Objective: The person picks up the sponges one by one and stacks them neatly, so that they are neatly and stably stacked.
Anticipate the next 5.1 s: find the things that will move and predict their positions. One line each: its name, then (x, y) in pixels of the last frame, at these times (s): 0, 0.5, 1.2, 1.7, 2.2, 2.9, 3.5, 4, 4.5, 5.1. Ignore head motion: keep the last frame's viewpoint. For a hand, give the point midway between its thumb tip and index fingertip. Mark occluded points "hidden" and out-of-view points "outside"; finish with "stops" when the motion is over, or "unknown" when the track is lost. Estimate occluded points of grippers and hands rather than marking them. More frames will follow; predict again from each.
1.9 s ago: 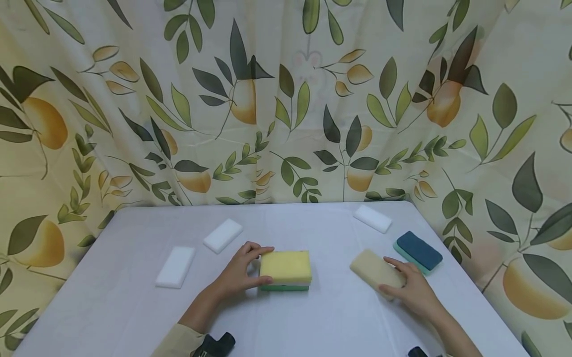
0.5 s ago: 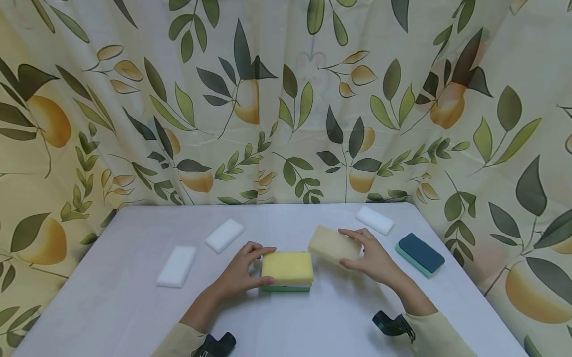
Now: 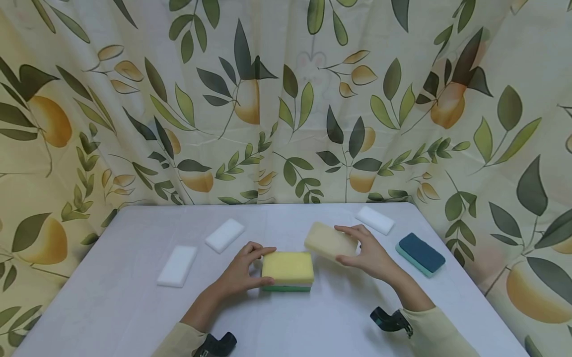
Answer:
beige sponge: (331, 244) (318, 244) (300, 250) (294, 257) (289, 260) stops
right hand: (345, 241) (333, 242) (315, 249) (308, 255) (305, 257) (304, 259) (304, 258) (303, 258) (303, 257) (316, 256)

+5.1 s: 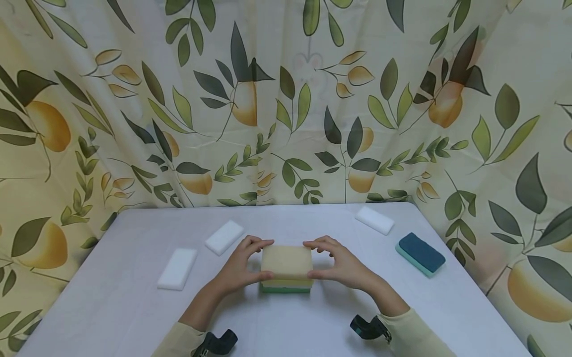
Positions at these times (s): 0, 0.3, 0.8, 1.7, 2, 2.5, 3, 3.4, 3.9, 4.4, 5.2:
blue and green sponge: (420, 254) (420, 254) (420, 254) (420, 254) (420, 254) (421, 254) (420, 254) (415, 254) (405, 248) (387, 242) (371, 241)
right hand: (315, 257) (332, 252) (379, 239) (438, 246) (437, 249) (438, 252) (435, 251) (431, 251) (419, 246) (400, 239) (382, 238)

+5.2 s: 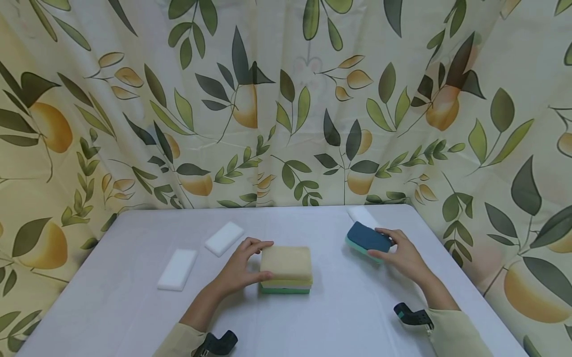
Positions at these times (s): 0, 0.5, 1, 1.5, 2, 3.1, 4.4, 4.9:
blue and green sponge: (369, 241) (352, 239) (338, 238) (326, 238) (316, 240) (296, 248) (288, 254) (288, 254)
right hand: (381, 239) (366, 236) (352, 235) (340, 236) (329, 239) (309, 246) (300, 251) (300, 252)

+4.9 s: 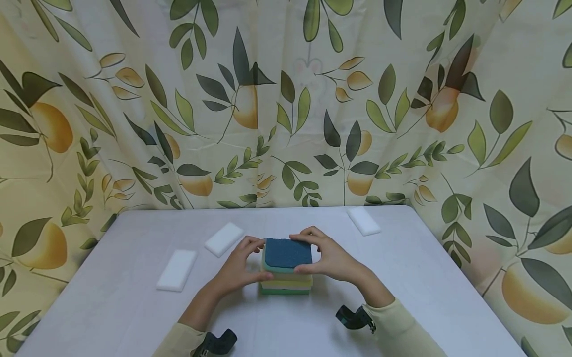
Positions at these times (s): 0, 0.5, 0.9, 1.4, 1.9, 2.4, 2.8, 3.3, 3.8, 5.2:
right hand: (300, 252) (300, 252) (301, 252) (302, 251) (325, 220) (359, 195) (377, 203) (378, 217) (378, 224) (374, 223)

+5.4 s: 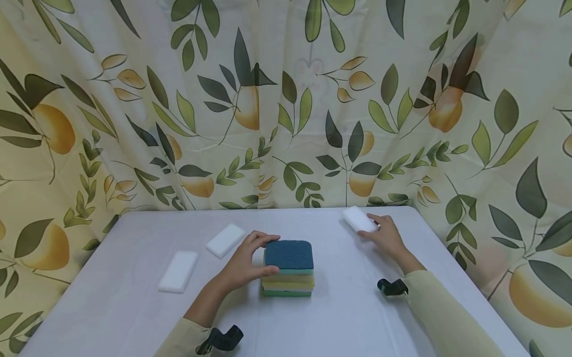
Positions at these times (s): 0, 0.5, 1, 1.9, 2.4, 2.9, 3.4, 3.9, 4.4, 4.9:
white sponge: (360, 221) (345, 217) (333, 217) (320, 221) (312, 228) (303, 238) (295, 245) (291, 249) stops
right hand: (373, 222) (360, 219) (349, 220) (338, 223) (331, 229) (322, 238) (314, 246) (311, 249) stops

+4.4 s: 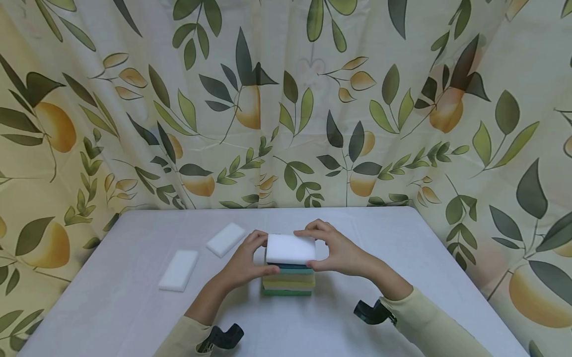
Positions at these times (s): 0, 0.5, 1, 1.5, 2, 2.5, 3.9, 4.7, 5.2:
left hand: (291, 254) (292, 252) (291, 247) (291, 248) (292, 248) (292, 248) (257, 232) (232, 239) (231, 242)

